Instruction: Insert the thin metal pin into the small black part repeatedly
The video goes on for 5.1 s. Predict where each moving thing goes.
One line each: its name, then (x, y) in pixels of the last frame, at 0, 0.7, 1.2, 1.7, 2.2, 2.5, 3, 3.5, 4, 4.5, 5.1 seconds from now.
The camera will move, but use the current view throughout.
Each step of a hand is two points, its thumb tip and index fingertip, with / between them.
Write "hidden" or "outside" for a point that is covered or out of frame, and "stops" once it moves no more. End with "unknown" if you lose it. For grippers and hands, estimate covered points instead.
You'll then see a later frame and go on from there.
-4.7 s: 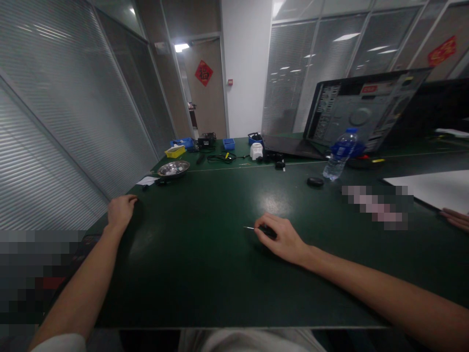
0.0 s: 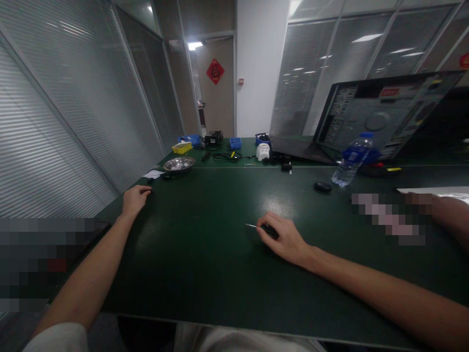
black-handled tool with thin metal pin: (266, 230) (265, 231) (265, 232) (264, 231) (263, 232) (262, 233) (262, 234) (260, 234) stops
small black plastic part: (147, 192) (145, 192) (145, 193) (179, 196) (235, 228) (235, 231) (235, 232) (235, 232) (234, 235) (243, 235) (235, 234)
left hand: (149, 192)/(151, 189) (147, 192)/(148, 191) (146, 192)/(146, 193) (182, 197)/(181, 197) (242, 235)/(244, 225) (243, 236)/(245, 231) (243, 235)/(248, 231) (242, 236)/(248, 232) (245, 238)/(252, 237) (237, 227)/(245, 228) (243, 240)/(247, 236)
right hand: (260, 230)/(258, 230) (259, 231)/(258, 231) (259, 232)/(258, 232) (257, 232)/(257, 230) (258, 232)/(256, 230) (258, 233)/(256, 231) (258, 235)/(257, 234) (256, 235)/(255, 234) stops

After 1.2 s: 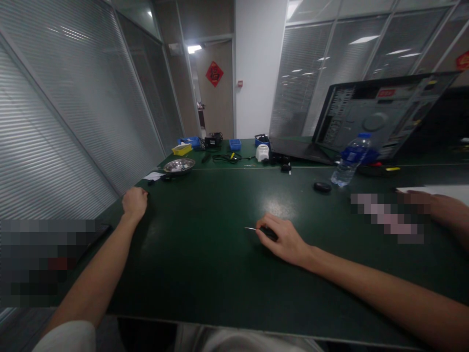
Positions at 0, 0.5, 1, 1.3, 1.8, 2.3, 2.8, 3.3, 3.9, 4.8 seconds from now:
small black plastic part: (146, 195) (179, 197) (236, 229) (235, 231) (235, 232) (235, 232) (235, 235) (243, 236) (235, 235) (170, 191)
left hand: (147, 193)/(147, 195) (183, 198)/(182, 198) (242, 235)/(245, 225) (243, 237)/(246, 232) (243, 236)/(248, 232) (243, 236)/(248, 232) (246, 239)/(252, 237) (238, 228)/(245, 229) (244, 241)/(248, 236) (172, 192)/(175, 191)

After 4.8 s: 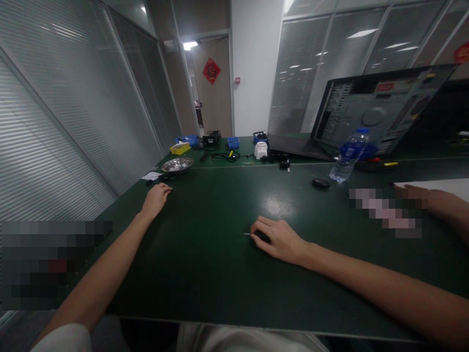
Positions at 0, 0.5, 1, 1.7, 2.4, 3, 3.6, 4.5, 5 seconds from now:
small black plastic part: (168, 191) (159, 189) (161, 191) (233, 230) (234, 230) (235, 234) (243, 235) (211, 205) (149, 192)
left hand: (170, 191)/(174, 191) (159, 191)/(161, 190) (164, 193)/(164, 192) (243, 236)/(244, 233) (242, 235)/(245, 230) (246, 240)/(252, 237) (242, 226)/(246, 227) (214, 209)/(218, 204) (152, 193)/(154, 192)

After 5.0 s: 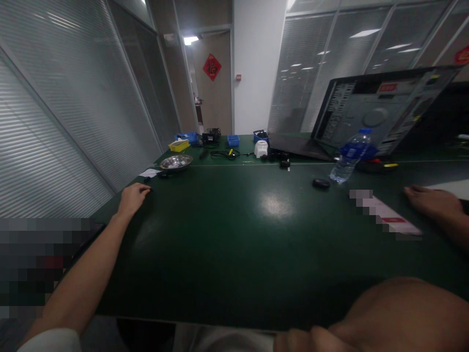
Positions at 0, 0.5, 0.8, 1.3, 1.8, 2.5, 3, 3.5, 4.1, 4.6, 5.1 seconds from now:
small black plastic part: (147, 190) (146, 190) (155, 190) (236, 232) (234, 232) (234, 233) (234, 233) (241, 236) (234, 230) (175, 189) (147, 189)
left hand: (149, 190)/(151, 189) (147, 191)/(148, 190) (156, 191)/(157, 191) (246, 240)/(248, 237) (244, 237)/(246, 233) (245, 238)/(249, 235) (246, 240)/(250, 236) (239, 225)/(242, 226) (243, 235)/(248, 232) (180, 191)/(181, 188) (148, 189)/(151, 187)

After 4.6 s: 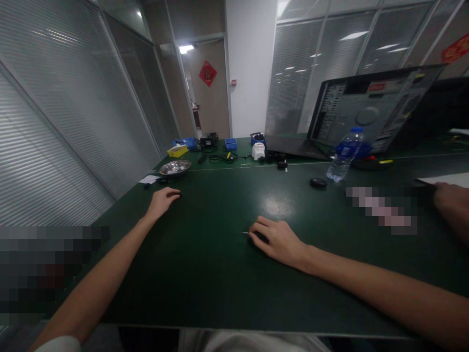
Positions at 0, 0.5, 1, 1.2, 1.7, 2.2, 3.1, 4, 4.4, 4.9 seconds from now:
small black plastic part: (175, 195) (147, 195) (166, 196) (175, 196) (238, 230) (234, 231) (242, 236) (211, 209) (158, 195) (155, 196)
left hand: (180, 196)/(181, 193) (148, 196)/(151, 194) unknown

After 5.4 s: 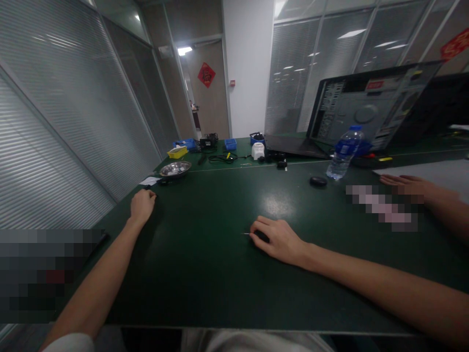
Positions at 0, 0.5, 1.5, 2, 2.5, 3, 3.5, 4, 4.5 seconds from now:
small black plastic part: (154, 198) (182, 199) (232, 230) (233, 233) (231, 230) (241, 234) (233, 233) stops
left hand: (156, 197)/(156, 197) (185, 200)/(184, 200) (243, 238)/(245, 233) (245, 240)/(249, 235) (242, 230)/(246, 233) (240, 230)/(246, 229) (240, 238)/(246, 234) (237, 226)/(240, 227) (232, 227)/(233, 229)

